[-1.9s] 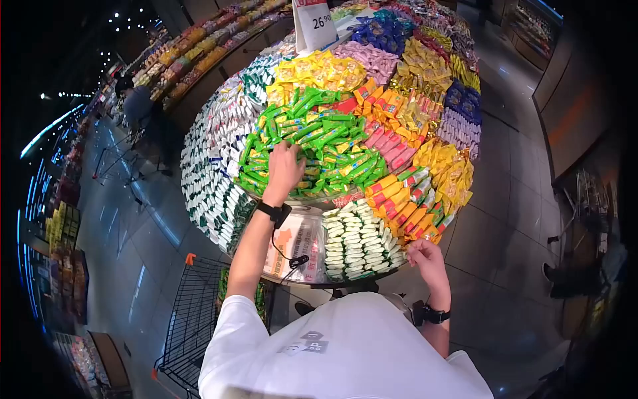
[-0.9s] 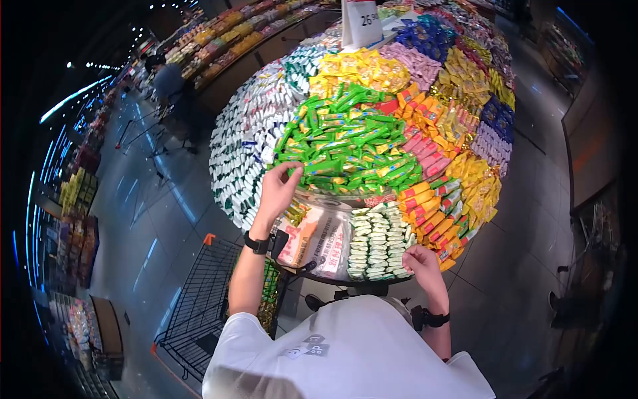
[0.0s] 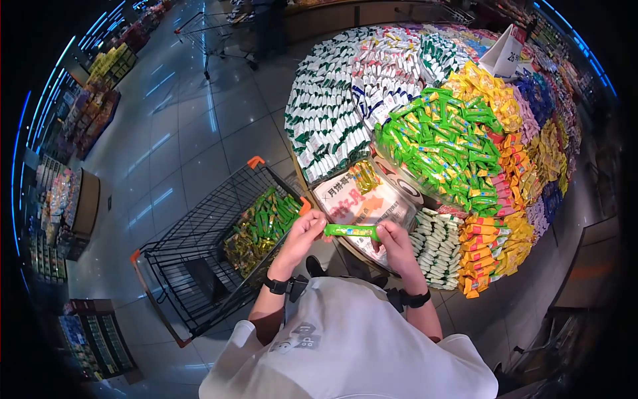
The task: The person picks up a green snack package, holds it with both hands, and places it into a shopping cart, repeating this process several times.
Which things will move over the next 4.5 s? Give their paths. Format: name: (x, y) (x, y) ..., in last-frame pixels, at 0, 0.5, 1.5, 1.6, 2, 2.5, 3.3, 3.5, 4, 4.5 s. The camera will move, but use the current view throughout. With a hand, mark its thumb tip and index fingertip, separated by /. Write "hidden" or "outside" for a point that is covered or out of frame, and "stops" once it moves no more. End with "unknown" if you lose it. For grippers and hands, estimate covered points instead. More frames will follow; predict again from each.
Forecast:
green snack package: (351, 230) (376, 227) (379, 231) (377, 233) (378, 234) (378, 243) (340, 241) (269, 211) (228, 252) hidden
left hand: (322, 218)/(329, 224) (353, 219)/(353, 233) (350, 218)/(362, 226) (349, 218)/(359, 226) (351, 219)/(355, 225) (354, 230)/(352, 245) (314, 237)/(310, 251) (243, 221)/(250, 232) (220, 251)/(223, 259) (237, 245)/(237, 247)
right hand: (379, 227)/(374, 237) (399, 229)/(397, 244) (409, 243)/(412, 232) (401, 244)/(404, 233) (400, 240)/(402, 239) (406, 240)/(403, 248) (369, 236)/(369, 243) (352, 236)/(354, 241) (324, 233)/(326, 237) (320, 230)/(322, 235)

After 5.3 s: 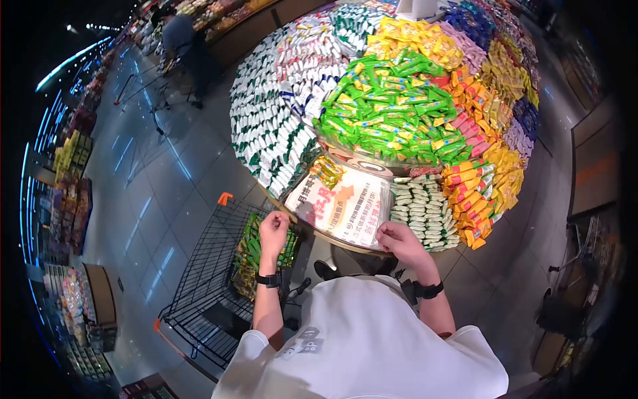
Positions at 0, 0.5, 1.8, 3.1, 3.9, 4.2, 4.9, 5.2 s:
green snack package: hidden hidden (377, 86) (338, 226) (311, 237) (236, 247) (240, 276) hidden
left hand: (286, 218)/(287, 218) (375, 140)/(370, 133) (376, 96)/(369, 102) (310, 224)/(318, 239) (282, 241)/(296, 243) (215, 261)/(227, 255) (236, 279)/(239, 283) (230, 266)/(237, 268)
right hand: (378, 236)/(379, 240) (463, 240)/(463, 241) (478, 243)/(475, 248) (363, 217)/(364, 228) (338, 223)/(340, 231) (305, 236)/(309, 243) (287, 233)/(289, 239) (298, 231)/(300, 238)

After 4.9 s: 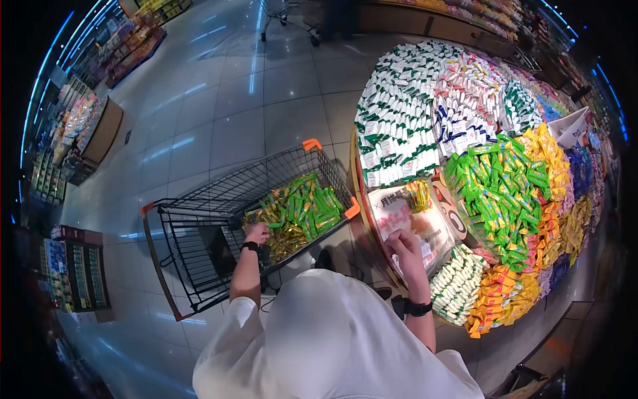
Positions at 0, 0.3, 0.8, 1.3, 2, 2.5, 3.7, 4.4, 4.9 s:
green snack package: hidden hidden hidden hidden hidden (529, 183) (466, 284) (458, 289) (459, 288)
left hand: (265, 224)/(266, 229) (269, 208)/(273, 214) (314, 196)/(319, 198) (468, 179)/(463, 176) (511, 175)/(510, 169) (526, 177)/(523, 177) (456, 268)/(443, 280) (450, 270)/(437, 280) (447, 273)/(433, 281)
right hand: (391, 237)/(389, 243) (400, 241)/(397, 249) (436, 265)/(432, 270) (478, 303)/(474, 305) (494, 340)/(489, 343) (493, 318)/(488, 322) (484, 282)/(477, 288) (475, 296)/(466, 305) (476, 294)/(468, 301)

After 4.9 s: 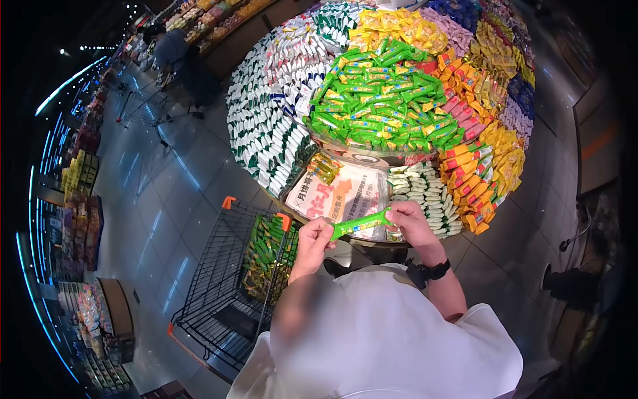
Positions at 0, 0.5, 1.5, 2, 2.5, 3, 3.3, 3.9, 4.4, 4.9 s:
green snack package: (360, 223) (343, 235) (209, 250) (237, 286) hidden hidden hidden hidden hidden hidden
green snack package: hidden hidden hidden hidden hidden hidden hidden hidden (330, 79) (321, 109)
left hand: (329, 223)/(328, 238) (312, 233)/(311, 247) (214, 254)/(218, 245) (239, 283)/(244, 287) (235, 276)/(240, 281) (233, 256)/(239, 258) (252, 217)/(256, 216) (330, 99)/(322, 90) (328, 91)/(321, 86) (316, 103)/(326, 100)
right hand: (387, 213)/(388, 225) (371, 226)/(378, 237) (324, 222)/(330, 233) (288, 228)/(293, 233) (288, 232)/(291, 236) (308, 227)/(312, 232) (357, 220)/(361, 225) (461, 211)/(459, 216) (494, 223)/(491, 229) (430, 204)/(430, 210)

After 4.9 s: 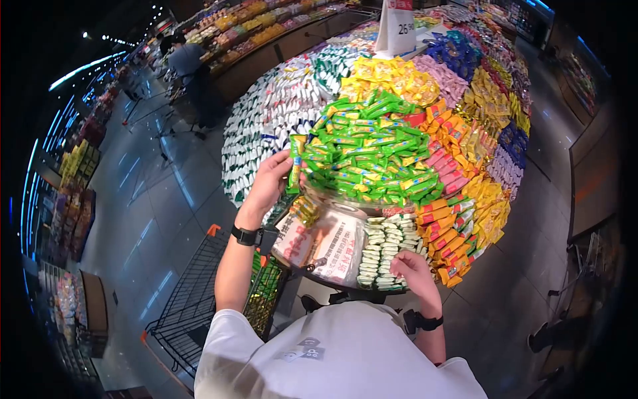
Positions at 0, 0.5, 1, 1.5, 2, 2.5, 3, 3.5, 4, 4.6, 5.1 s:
green snack package: (295, 164) (292, 265) (276, 266) (303, 270) (305, 263) (298, 267) (288, 268) (251, 274) (213, 305) hidden hidden
left hand: (291, 158)/(301, 155) (288, 261)/(298, 260) (267, 265)/(275, 264) (296, 269)/(302, 267) (285, 262)/(292, 273) (274, 266)/(280, 277) (261, 267)/(269, 278) (226, 278)/(238, 284) (210, 304)/(213, 307) (220, 300)/(223, 302) (225, 272)/(227, 272)
right hand: (394, 260)/(394, 265) (315, 253)/(314, 256) (303, 254)/(307, 264) (316, 261)/(321, 267) (326, 253)/(327, 262) (320, 257)/(322, 266) (313, 258)/(314, 267) (284, 264)/(287, 272) (259, 271)/(262, 277) (270, 273)/(273, 278) (300, 270)/(303, 275)

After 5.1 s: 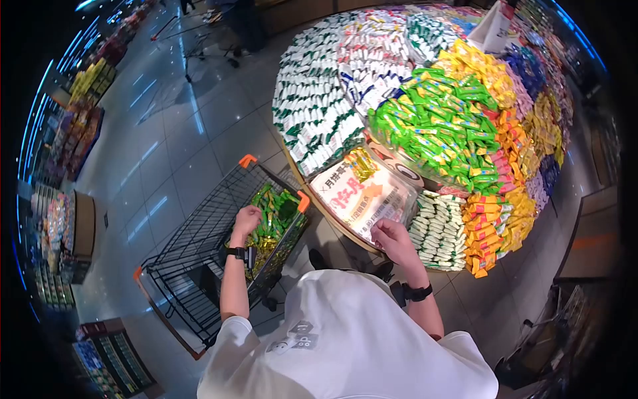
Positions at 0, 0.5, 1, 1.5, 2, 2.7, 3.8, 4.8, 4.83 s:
green snack package: hidden hidden hidden (437, 98) (401, 184) (360, 226) (374, 216) (229, 240) (230, 241)
left hand: (259, 212)/(260, 212) (396, 142)/(393, 138) (429, 114)/(433, 102) (432, 114)/(436, 105) (389, 187)/(393, 186) (344, 218)/(358, 220) (344, 213)/(349, 225) (227, 239)/(230, 246) (229, 242)/(230, 248)
right hand: (374, 229)/(374, 235) (455, 249)/(452, 253) (493, 265)/(490, 268) (485, 258)/(482, 261) (436, 221)/(433, 225) (388, 218)/(389, 230) (405, 205)/(402, 218) (327, 219)/(331, 228) (326, 219)/(330, 228)

